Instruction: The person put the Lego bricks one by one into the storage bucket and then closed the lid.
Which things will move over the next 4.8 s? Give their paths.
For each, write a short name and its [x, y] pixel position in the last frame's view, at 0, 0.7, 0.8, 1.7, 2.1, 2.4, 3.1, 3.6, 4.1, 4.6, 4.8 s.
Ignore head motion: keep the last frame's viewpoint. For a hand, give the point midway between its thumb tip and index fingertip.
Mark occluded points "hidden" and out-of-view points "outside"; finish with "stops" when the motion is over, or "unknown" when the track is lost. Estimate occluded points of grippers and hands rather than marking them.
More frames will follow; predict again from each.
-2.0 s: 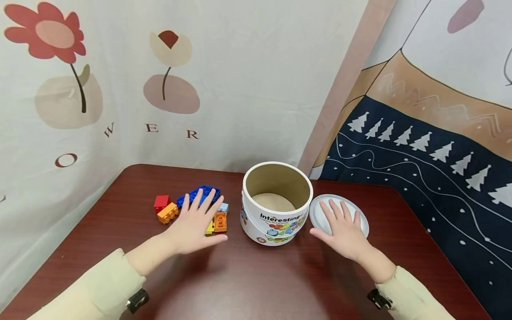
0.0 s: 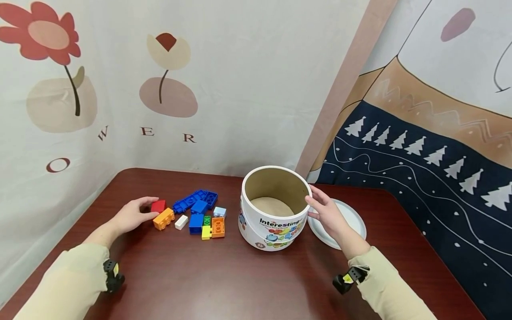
red square brick: [158, 206] [152, 202] [153, 200] [181, 184] [205, 177] [218, 173] [261, 177] [277, 188] hidden hidden hidden
left hand: [151, 207] [145, 201] [146, 198] [174, 181] [198, 173] [211, 169] [254, 174] [270, 184] [254, 170] [195, 171] [177, 180]

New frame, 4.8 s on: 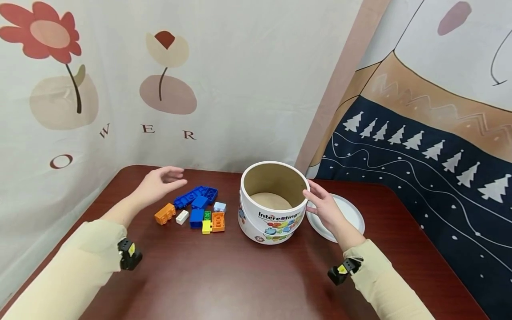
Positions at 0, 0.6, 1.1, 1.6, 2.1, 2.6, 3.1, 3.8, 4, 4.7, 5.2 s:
light orange brick: [165, 213] [165, 213] [165, 212] [165, 210] [164, 204] [172, 189] [187, 178] [219, 163] [229, 160] [262, 171] [273, 203]
left hand: [177, 176] [155, 202] [158, 211] [158, 212] [157, 204] [165, 189] [180, 174] [210, 159] [220, 157] [254, 167] [259, 171]

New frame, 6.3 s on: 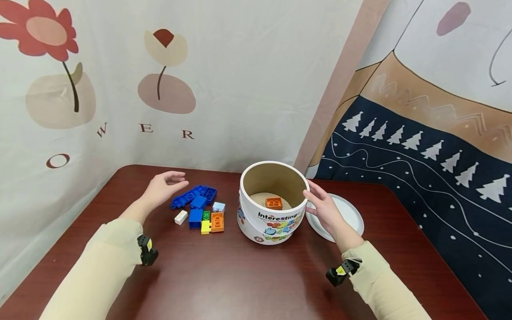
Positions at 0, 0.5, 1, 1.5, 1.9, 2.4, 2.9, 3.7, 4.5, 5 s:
long flat blue brick: [187, 196] [187, 196] [188, 195] [185, 194] [177, 186] [185, 178] [201, 167] [230, 160] [270, 166] [277, 178]
left hand: [178, 179] [172, 195] [175, 200] [170, 200] [163, 192] [169, 183] [185, 172] [213, 165] [252, 170] [261, 180]

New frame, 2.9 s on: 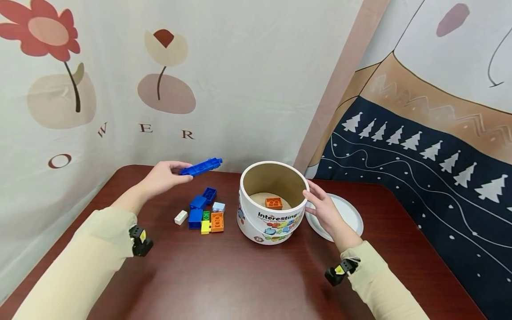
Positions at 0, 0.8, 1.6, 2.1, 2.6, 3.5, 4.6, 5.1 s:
long flat blue brick: [202, 167] [230, 161] [270, 166] [277, 178] [275, 209] hidden hidden hidden
left hand: [185, 173] [213, 165] [252, 171] [261, 180] [246, 170] [181, 192] [178, 217] [176, 210]

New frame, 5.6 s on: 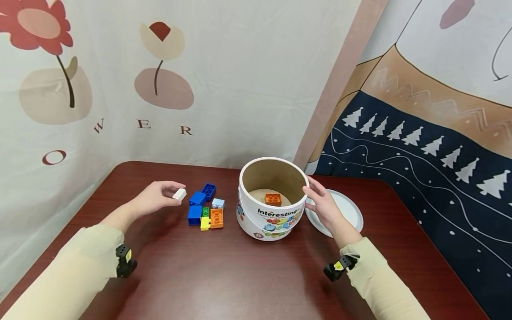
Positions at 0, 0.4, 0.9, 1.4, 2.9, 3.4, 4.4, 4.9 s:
small white brick: [179, 195] [189, 183] [203, 170] [221, 164] [270, 177] [258, 192] stops
left hand: [176, 195] [184, 183] [198, 171] [217, 164] [267, 178] [249, 165] [197, 182] [194, 192]

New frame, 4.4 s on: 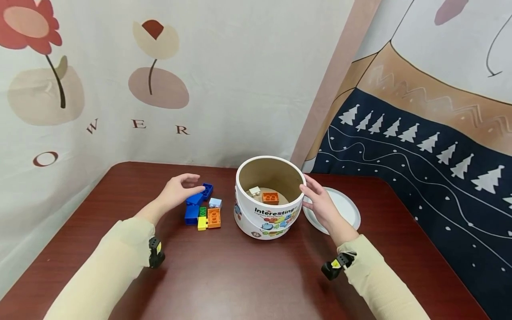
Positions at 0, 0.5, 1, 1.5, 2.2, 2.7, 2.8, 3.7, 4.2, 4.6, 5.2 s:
blue square brick: [194, 199] [194, 199] [195, 197] [189, 198] [186, 184] [192, 172] [194, 170] [222, 161] [246, 163] [262, 169] [262, 200]
left hand: [194, 182] [190, 192] [187, 196] [181, 195] [179, 178] [185, 167] [187, 164] [215, 156] [241, 159] [256, 165] [255, 166]

